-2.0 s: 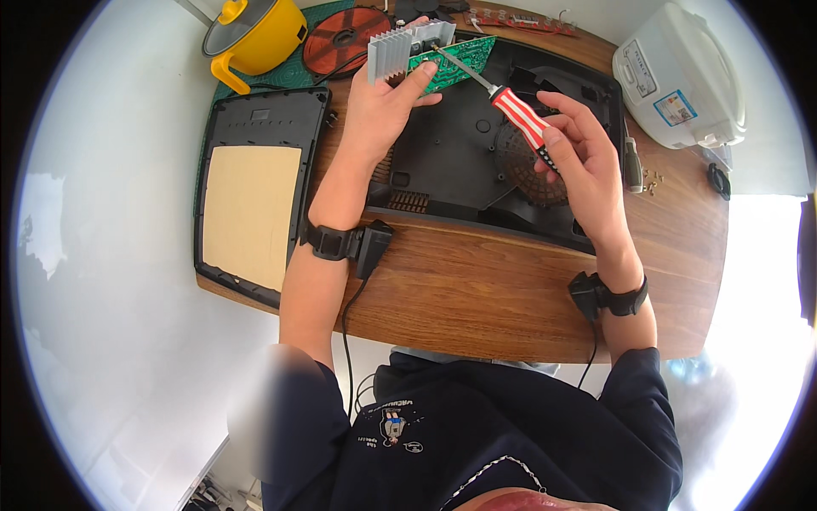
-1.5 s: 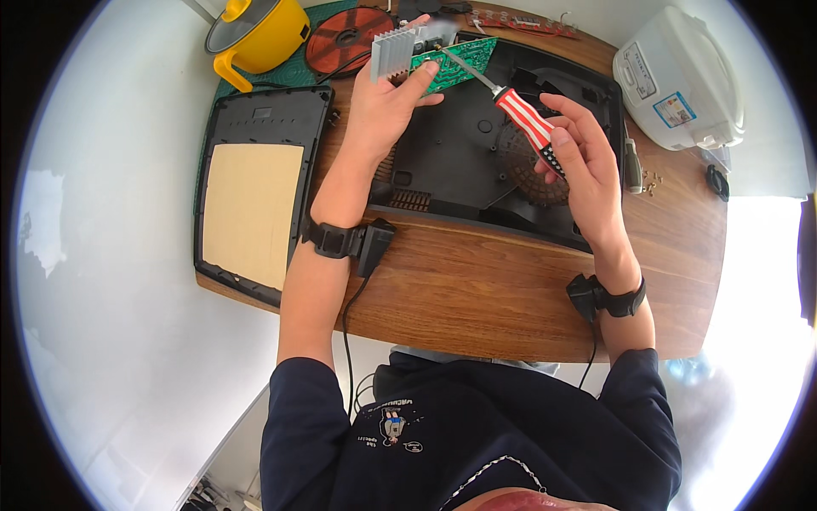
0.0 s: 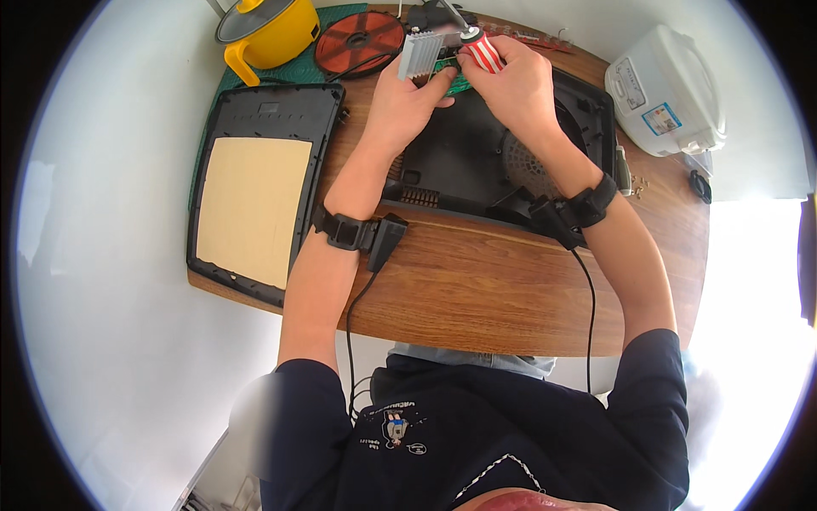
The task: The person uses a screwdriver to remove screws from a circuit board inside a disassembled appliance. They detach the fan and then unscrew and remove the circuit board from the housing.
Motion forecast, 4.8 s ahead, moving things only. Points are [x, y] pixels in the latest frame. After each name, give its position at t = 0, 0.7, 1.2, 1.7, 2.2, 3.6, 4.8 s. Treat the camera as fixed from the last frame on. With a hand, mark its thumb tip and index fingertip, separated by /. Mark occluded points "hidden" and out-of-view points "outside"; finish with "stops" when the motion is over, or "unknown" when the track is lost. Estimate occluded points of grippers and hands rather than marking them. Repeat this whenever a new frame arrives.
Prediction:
screwdriver with stars-and-stripes handle: [484, 52] [483, 52] [571, 72] [672, 206] [648, 202] [503, 46] [517, 72]
green and tan circuit board: [453, 74] [451, 73] [471, 69] [461, 69] [462, 69] [461, 76] [476, 105]
left hand: [454, 73]/[449, 41] [455, 73]/[450, 43] [452, 68]/[445, 35] [442, 64]/[440, 43] [439, 63]/[440, 45] [456, 74]/[445, 36] [394, 35]/[436, 28]
right hand: [461, 58]/[472, 49] [466, 55]/[477, 45] [540, 72]/[541, 73] [656, 194]/[654, 199] [636, 201]/[638, 204] [479, 47]/[482, 59] [497, 85]/[499, 82]

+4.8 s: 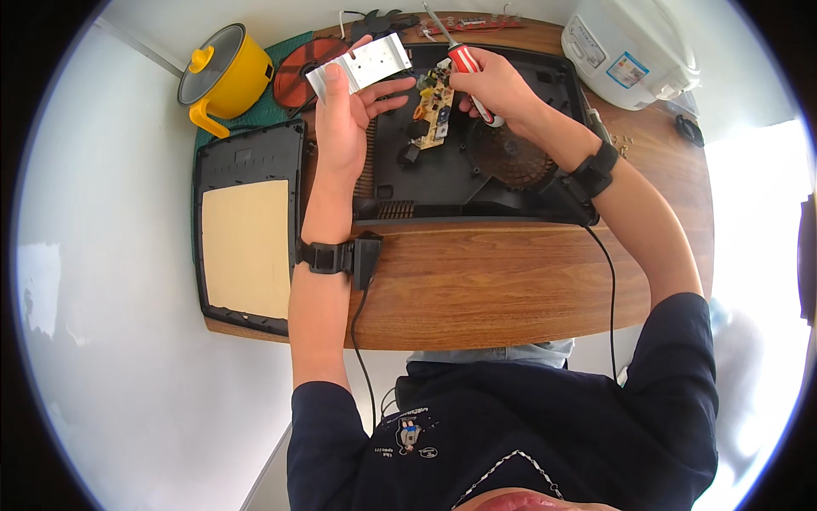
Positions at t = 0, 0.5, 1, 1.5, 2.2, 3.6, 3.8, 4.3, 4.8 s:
screwdriver with stars-and-stripes handle: [465, 63] [491, 63] [508, 53] [511, 30] [525, 67] [521, 65] [518, 65] stops
green and tan circuit board: [433, 106] [454, 105] [468, 97] [466, 75] [473, 106] stops
silver finned heat sink: [361, 65] [348, 67] [294, 62] [336, 93] [392, 138] [338, 44] [336, 47] [333, 49] [329, 51]
left hand: [326, 64]/[371, 43] [316, 67]/[355, 45] [261, 72]/[319, 40] [321, 80]/[332, 81] [389, 123]/[391, 113] [326, 39]/[320, 45] [324, 45]/[313, 55] [359, 70]/[347, 57] [376, 109]/[366, 102]
right hand: [448, 81]/[450, 76] [471, 84]/[473, 76] [489, 72]/[487, 66] [487, 48]/[486, 41] [498, 84]/[498, 75] stops

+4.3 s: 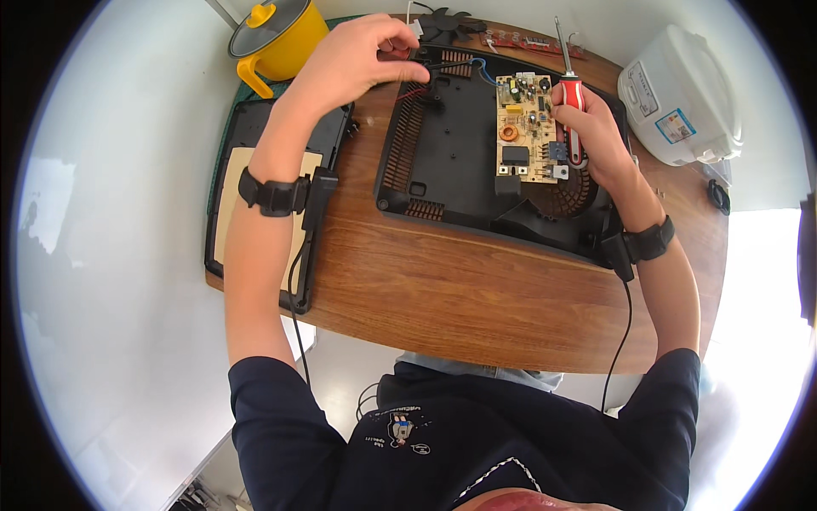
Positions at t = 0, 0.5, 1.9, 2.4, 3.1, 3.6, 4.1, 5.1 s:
screwdriver with stars-and-stripes handle: [573, 97] [570, 99] [524, 47] [500, 46] [502, 80] [503, 80] [506, 80] [537, 73]
green and tan circuit board: [526, 128] [526, 128] [471, 79] [452, 76] [465, 111] [464, 112] [466, 109] [488, 100]
small black sensor with red wire and white plug: [431, 100] hidden [330, 13] [333, 42] [360, 53] [340, 51] hidden hidden
left hand: [419, 64]/[410, 48] [425, 105]/[417, 97] [312, 25]/[317, 28] [323, 56]/[327, 59] [347, 57]/[347, 63] [330, 53]/[335, 47] [367, 65]/[372, 59] [475, 87]/[446, 80]
right hand: [553, 110]/[550, 105] [551, 111]/[549, 105] [500, 58]/[497, 56] [475, 57]/[477, 56] [488, 96]/[491, 95] [489, 97]/[489, 96] [487, 98]/[489, 89] [511, 84]/[510, 73]

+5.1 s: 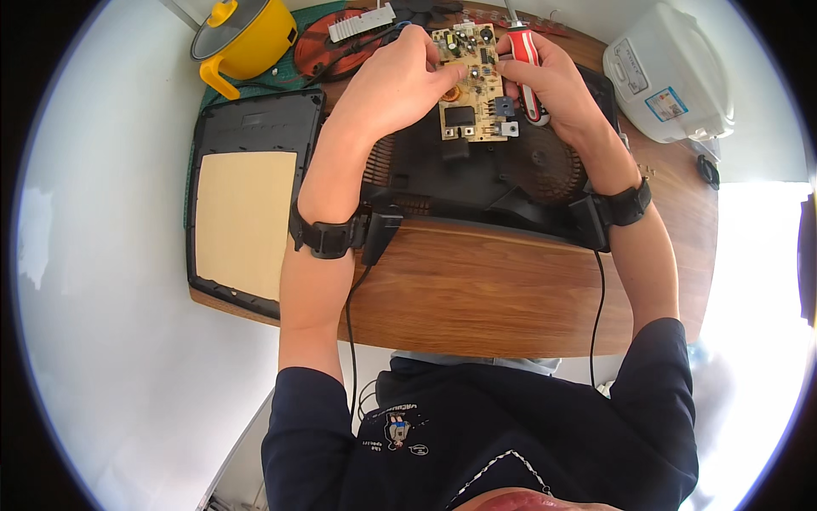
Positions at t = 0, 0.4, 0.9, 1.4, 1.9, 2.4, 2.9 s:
screwdriver with stars-and-stripes handle: [525, 51] [531, 53] [568, 59] [598, 77] [612, 80] [611, 88] [658, 108]
green and tan circuit board: [472, 82] [470, 77] [494, 75] [525, 76] [541, 77] [536, 72] [525, 51]
left hand: [458, 69]/[425, 63] [467, 90]/[427, 63] [491, 84]/[449, 58] [519, 86]/[476, 58] [527, 95]/[497, 61] [525, 73]/[524, 54] [503, 66]/[501, 37]
right hand: [497, 64]/[494, 52] [501, 65]/[503, 59] [540, 69]/[538, 62] [560, 87]/[568, 71] [574, 84]/[588, 71] [576, 82]/[581, 73] [628, 107]/[633, 81]

